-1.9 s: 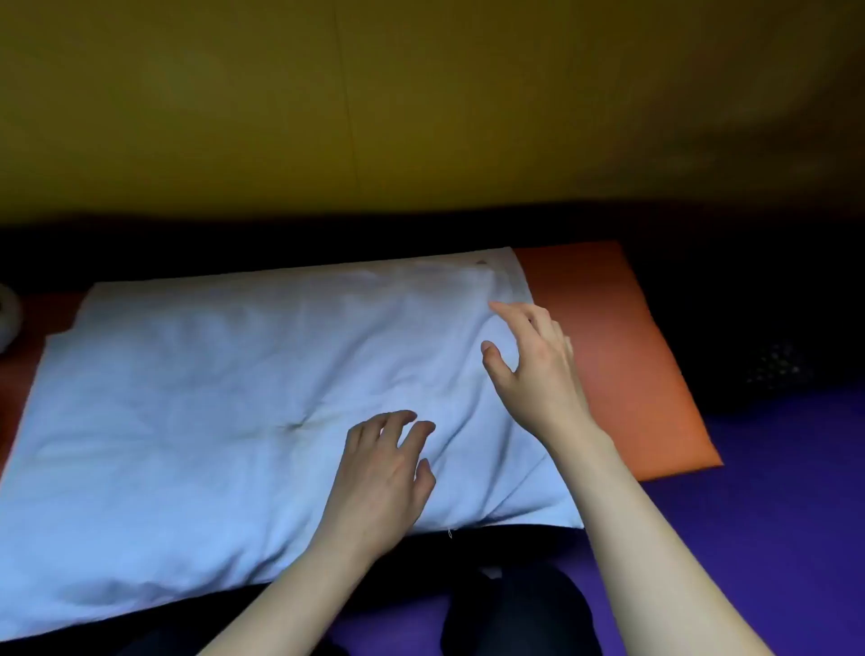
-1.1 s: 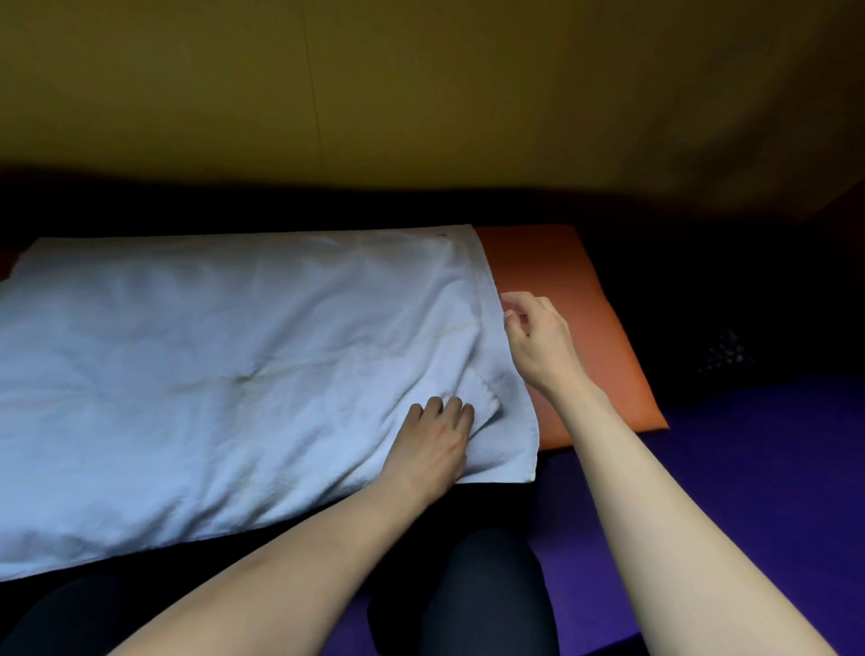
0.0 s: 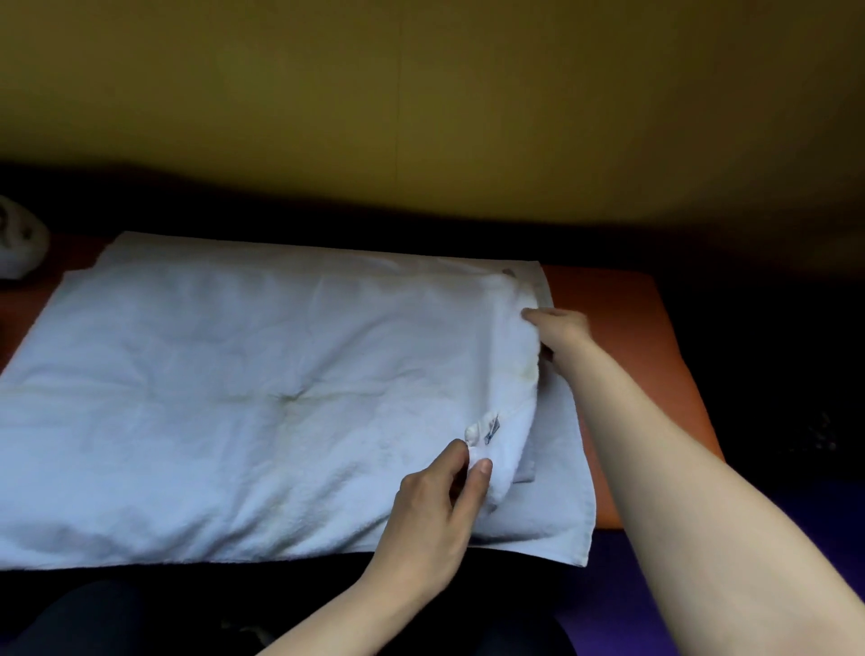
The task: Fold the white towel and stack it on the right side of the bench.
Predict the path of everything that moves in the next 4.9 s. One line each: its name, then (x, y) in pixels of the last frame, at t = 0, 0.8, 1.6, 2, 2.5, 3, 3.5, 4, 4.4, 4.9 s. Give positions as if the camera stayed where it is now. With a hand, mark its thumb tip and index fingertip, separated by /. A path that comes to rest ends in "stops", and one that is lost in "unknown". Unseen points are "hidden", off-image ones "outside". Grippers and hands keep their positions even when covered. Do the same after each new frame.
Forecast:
white towel: (277, 399) (51, 446) (81, 438) (95, 432) (55, 455) (11, 556) (66, 483) (150, 391) (146, 399) (112, 394)
left hand: (484, 460)/(454, 493) outside outside outside outside outside outside outside (49, 401)/(52, 372) (26, 455)/(30, 416)
right hand: (518, 317)/(529, 318) (185, 209)/(177, 196) (31, 340)/(42, 314) (249, 530)/(275, 531) (249, 536)/(244, 560) (284, 599)/(284, 569) (272, 409)/(279, 419) (283, 276)/(289, 291) (290, 328)/(307, 335) (219, 351)/(215, 361)

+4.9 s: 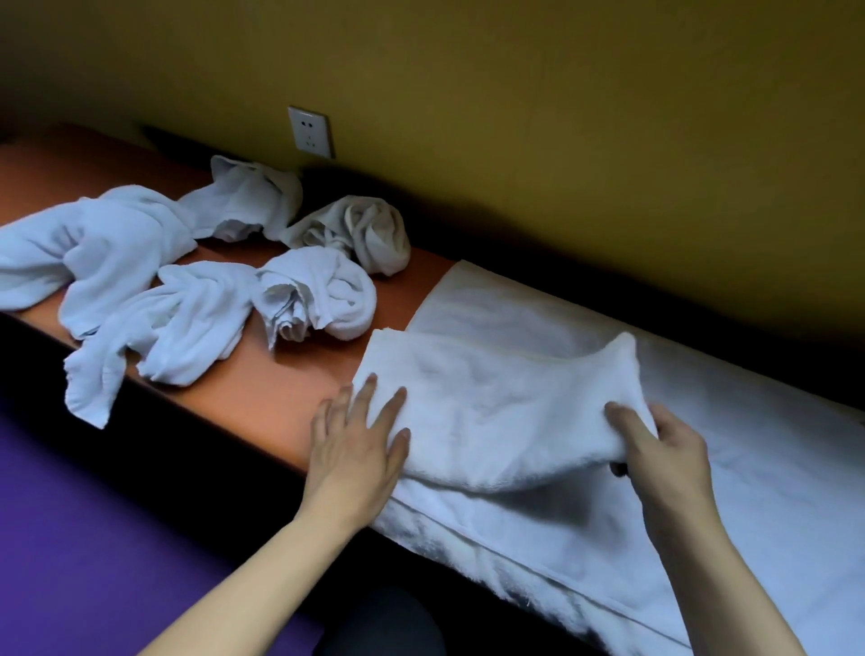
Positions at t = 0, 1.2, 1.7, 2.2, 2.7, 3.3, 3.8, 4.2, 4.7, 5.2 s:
white towel: (493, 410) (418, 383) (513, 394) (774, 502) outside outside outside stops
white towel: (743, 494) (743, 494) (743, 494) (743, 494) (743, 494) (743, 494) (743, 494) (643, 480) (642, 480) (757, 519)
left hand: (402, 432)/(397, 396) (366, 391)/(353, 390) (472, 414)/(450, 373) (805, 542)/(754, 457) outside outside outside outside outside outside
right hand: (612, 410)/(604, 418) (450, 392)/(477, 385) (574, 415)/(593, 384) outside outside outside outside outside (862, 473)/outside outside

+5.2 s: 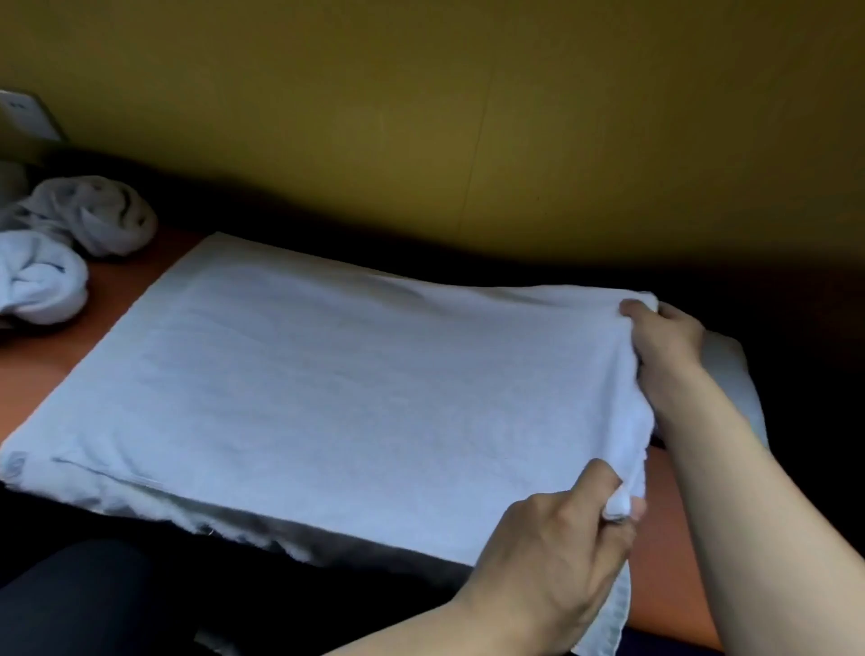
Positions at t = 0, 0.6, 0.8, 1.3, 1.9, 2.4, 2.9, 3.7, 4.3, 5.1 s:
white towel: (358, 399) (237, 384) (198, 388) (148, 388) (196, 380) (147, 402) (34, 534) (201, 408) (229, 398) (121, 367)
left hand: (641, 505)/(610, 514) (262, 444)/(263, 472) (145, 412)/(154, 447) (24, 398)/(35, 420) (93, 432)/(69, 426) (9, 457)/(5, 444) outside (97, 332)/(88, 367) (153, 381)/(163, 358) (95, 425)/(106, 389)
right hand: (620, 303)/(627, 298) (450, 252)/(448, 246) (350, 226)/(347, 221) (217, 220)/(217, 222) (319, 495)/(334, 509) (342, 512)/(346, 503) (335, 644)/(327, 630) (386, 350)/(382, 369) (382, 377)/(391, 386) (154, 354)/(162, 343)

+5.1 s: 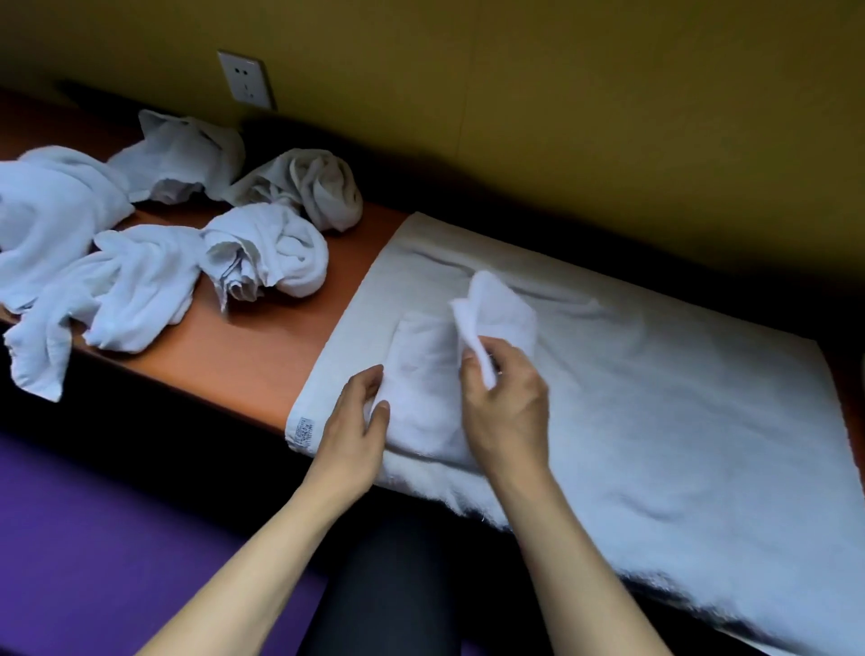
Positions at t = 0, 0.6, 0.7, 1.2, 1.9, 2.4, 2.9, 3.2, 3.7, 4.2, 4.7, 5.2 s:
white towel: (453, 365) (443, 366) (444, 374) (477, 387) (809, 540) outside outside outside stops
white towel with yellowish stain: (595, 419) (595, 419) (595, 419) (595, 419) (595, 419) (595, 419) (595, 419) (595, 419) (586, 420) (575, 412) (537, 402) (501, 391)
left hand: (380, 407)/(380, 372) (380, 375)/(375, 375) (399, 384)/(380, 377) (443, 405)/(437, 389) (863, 607)/(824, 541) outside outside outside/(859, 643) outside outside outside/(849, 578) (584, 473)/(594, 488)
right hand: (473, 354)/(470, 342) (442, 375)/(437, 372) (494, 382)/(505, 371) (530, 398)/(526, 397) outside outside outside outside outside outside/(862, 500) (824, 376)/(816, 388) (689, 240)/(675, 241)

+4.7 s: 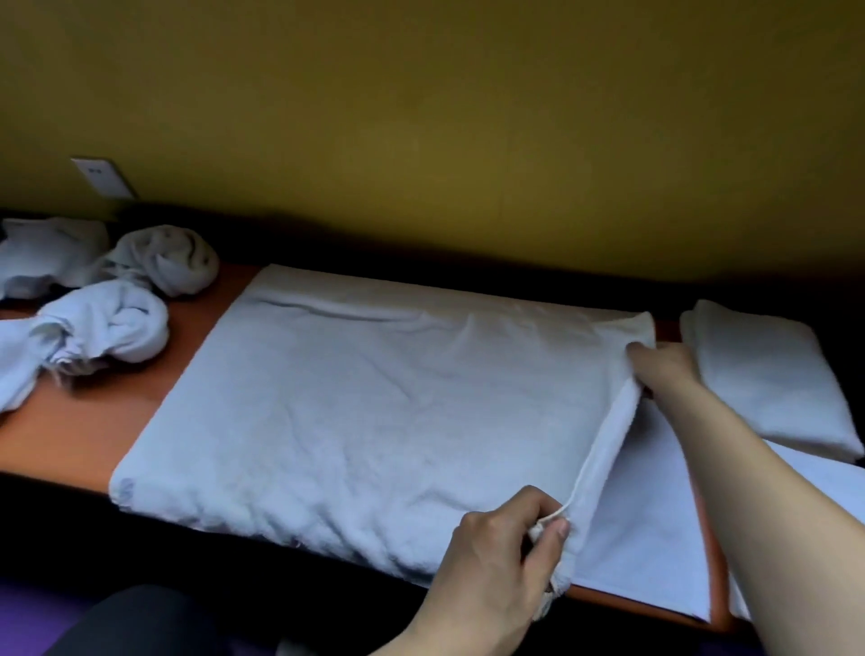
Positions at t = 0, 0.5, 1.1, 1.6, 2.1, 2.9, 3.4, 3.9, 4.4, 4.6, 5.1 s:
white towel with yellowish stain: (378, 419) (341, 415) (313, 435) (322, 411) (310, 404) (280, 442) (281, 448) (323, 428) (340, 421) (327, 418) (328, 404)
left hand: (566, 520)/(554, 526) (287, 473)/(284, 485) (79, 469)/(78, 482) (117, 492)/(111, 499) (146, 500)/(147, 504) (9, 535)/(22, 504) (11, 545)/(10, 517) (130, 337)/(135, 348) (213, 331)/(207, 320) (255, 420)/(267, 392) (203, 430)/(216, 402)
right hand: (624, 343)/(636, 356) (452, 246)/(457, 249) (255, 242)/(271, 249) (324, 401)/(323, 381) (345, 558)/(352, 566) (351, 616)/(332, 577) (356, 601)/(365, 574) (417, 363)/(416, 380) (421, 341)/(429, 346) (418, 390)/(429, 387) (371, 392)/(371, 396)

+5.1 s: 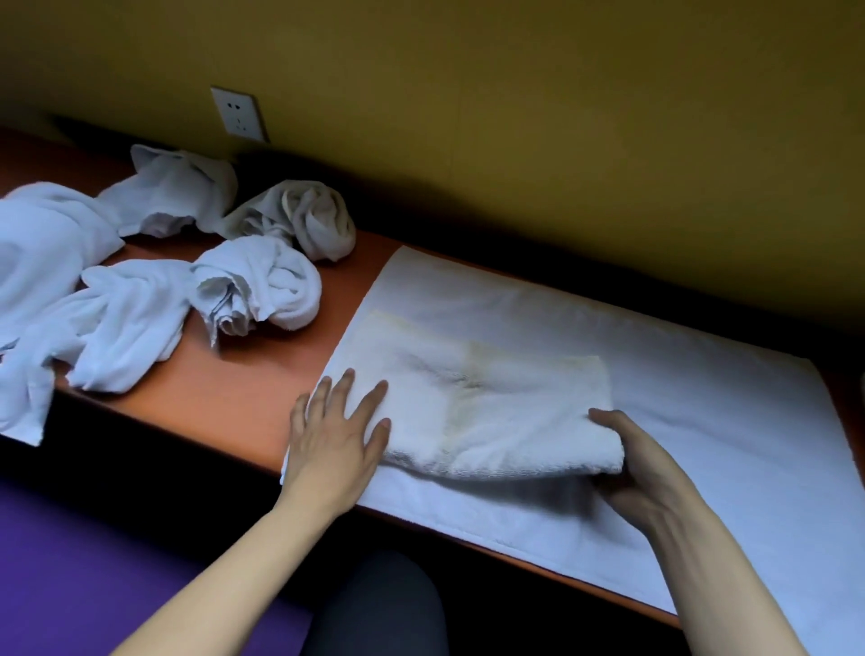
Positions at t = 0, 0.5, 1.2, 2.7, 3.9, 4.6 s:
white towel with yellowish stain: (466, 402) (406, 363) (391, 379) (817, 603) outside outside
left hand: (383, 422)/(380, 389) (346, 404)/(346, 379) (348, 399)/(324, 381) (729, 596)/(695, 520) outside outside/(854, 647)
right hand: (582, 415)/(573, 417) (391, 333)/(391, 345) (423, 386)/(447, 382) (853, 636)/(860, 588) outside outside

